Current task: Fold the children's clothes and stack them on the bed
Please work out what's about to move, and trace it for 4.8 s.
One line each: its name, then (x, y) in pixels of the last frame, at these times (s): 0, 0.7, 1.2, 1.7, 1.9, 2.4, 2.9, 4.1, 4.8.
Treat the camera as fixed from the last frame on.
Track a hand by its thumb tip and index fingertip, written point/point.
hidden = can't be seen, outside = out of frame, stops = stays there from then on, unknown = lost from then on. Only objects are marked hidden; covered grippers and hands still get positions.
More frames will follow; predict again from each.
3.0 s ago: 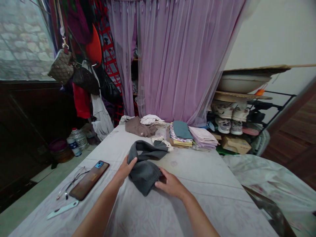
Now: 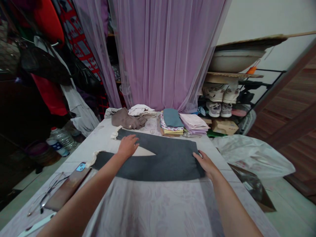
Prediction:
left hand: (138, 144)/(139, 140) (126, 143)/(124, 138) (119, 132)/(116, 134) (113, 137)/(111, 134) (120, 135)/(120, 129) (132, 142)/(131, 136) (129, 143)/(129, 145) (134, 139)/(130, 134) (139, 139)/(135, 134)
right hand: (192, 152)/(196, 150) (196, 152)/(202, 152) (199, 147)/(193, 151) (196, 147)/(194, 145) (190, 141)/(188, 136) (156, 156)/(155, 149) (156, 152)/(155, 153) (158, 147)/(159, 141) (177, 146)/(180, 141)

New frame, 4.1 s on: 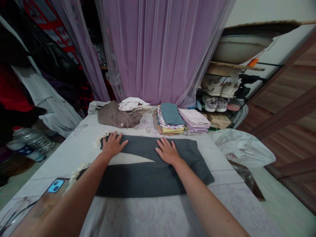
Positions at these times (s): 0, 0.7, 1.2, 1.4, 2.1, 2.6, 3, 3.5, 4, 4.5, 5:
dark grey children's leggings with cream lace cuffs: (157, 164) (157, 164) (157, 164) (157, 164) (157, 164) (157, 164) (157, 164) (155, 164) (150, 160) (150, 161) (159, 167)
left hand: (127, 141)/(122, 133) (133, 140)/(128, 134) (129, 139)/(122, 134) (122, 139)/(113, 134) (122, 139)/(113, 134) (123, 139)/(114, 135) (120, 140)/(115, 136) (93, 171)/(96, 163) (98, 161)/(94, 161) (106, 192)/(109, 181) (102, 190)/(108, 186)
right hand: (156, 149)/(157, 141) (177, 146)/(180, 139) (177, 146)/(180, 139) (177, 146)/(179, 139) (177, 146)/(179, 139) (177, 146)/(179, 139) (180, 146)/(179, 141) (200, 158)/(202, 155) (200, 161)/(201, 160) (201, 182)/(199, 175) (206, 186)/(201, 184)

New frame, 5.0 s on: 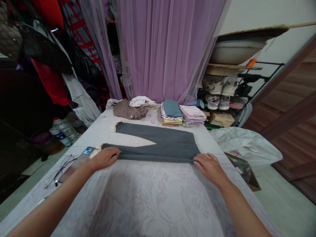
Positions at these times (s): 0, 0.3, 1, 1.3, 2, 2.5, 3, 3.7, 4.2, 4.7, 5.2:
dark grey children's leggings with cream lace cuffs: (158, 144) (159, 146) (153, 149) (155, 147) stops
left hand: (117, 155)/(121, 155) (121, 158)/(117, 164) (131, 157)/(134, 154) (127, 157)/(129, 148) (119, 157)/(123, 151) (119, 154)/(122, 147) (137, 157)/(138, 148) (120, 160)/(122, 148) (128, 159)/(128, 148) (124, 168)/(127, 152) (105, 159)/(111, 155)
right hand: (195, 161)/(192, 161) (197, 166)/(193, 166) (151, 147)/(150, 146) (151, 144)/(151, 145) (149, 157)/(149, 148) (146, 158)/(146, 148) (148, 157)/(148, 148) (162, 160)/(161, 150) (176, 155)/(177, 147) (199, 166)/(192, 157) (199, 159)/(196, 158)

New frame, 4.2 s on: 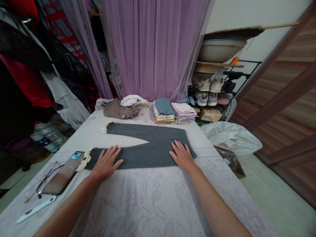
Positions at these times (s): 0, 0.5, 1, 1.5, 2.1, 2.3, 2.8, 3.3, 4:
dark grey children's leggings with cream lace cuffs: (151, 144) (151, 144) (150, 145) (149, 135) (150, 132) (149, 117) (150, 138) stops
left hand: (121, 160)/(121, 149) (118, 169)/(120, 153) (96, 162)/(103, 157) unknown
right hand: (170, 152)/(170, 144) (192, 161)/(185, 153) (192, 154)/(188, 153) (181, 127)/(182, 127) (182, 125)/(181, 122) (190, 125)/(187, 122) (195, 149)/(187, 146) (183, 140)/(177, 138) (175, 147)/(172, 147)

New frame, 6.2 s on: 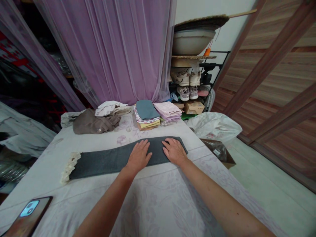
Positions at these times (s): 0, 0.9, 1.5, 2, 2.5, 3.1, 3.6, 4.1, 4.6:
left hand: (150, 153)/(149, 145) (147, 159)/(146, 148) (102, 166)/(99, 158) (103, 167)/(97, 157) (101, 167)/(97, 158) (101, 167)/(98, 158) (101, 167)/(97, 158) (100, 168)/(98, 158) (92, 169)/(95, 159)

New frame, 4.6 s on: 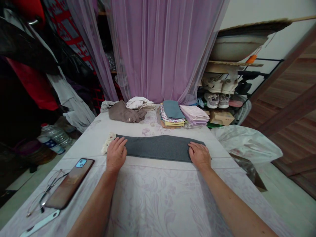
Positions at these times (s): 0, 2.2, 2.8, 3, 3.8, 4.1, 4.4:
dark grey children's leggings with cream lace cuffs: (158, 148) (159, 148) (164, 148) (166, 147) (172, 141) (172, 143) (176, 145)
left hand: (123, 147)/(125, 140) (115, 142)/(108, 134) (140, 149)/(131, 133) (141, 150)/(134, 134) (164, 150)/(151, 134) (149, 154)/(150, 138) (153, 156)/(158, 145)
right hand: (191, 148)/(188, 145) (145, 144)/(142, 138) (133, 137)/(136, 133) (146, 138)/(147, 131) (178, 129)/(177, 127) (183, 131)/(181, 125) (193, 139)/(192, 135)

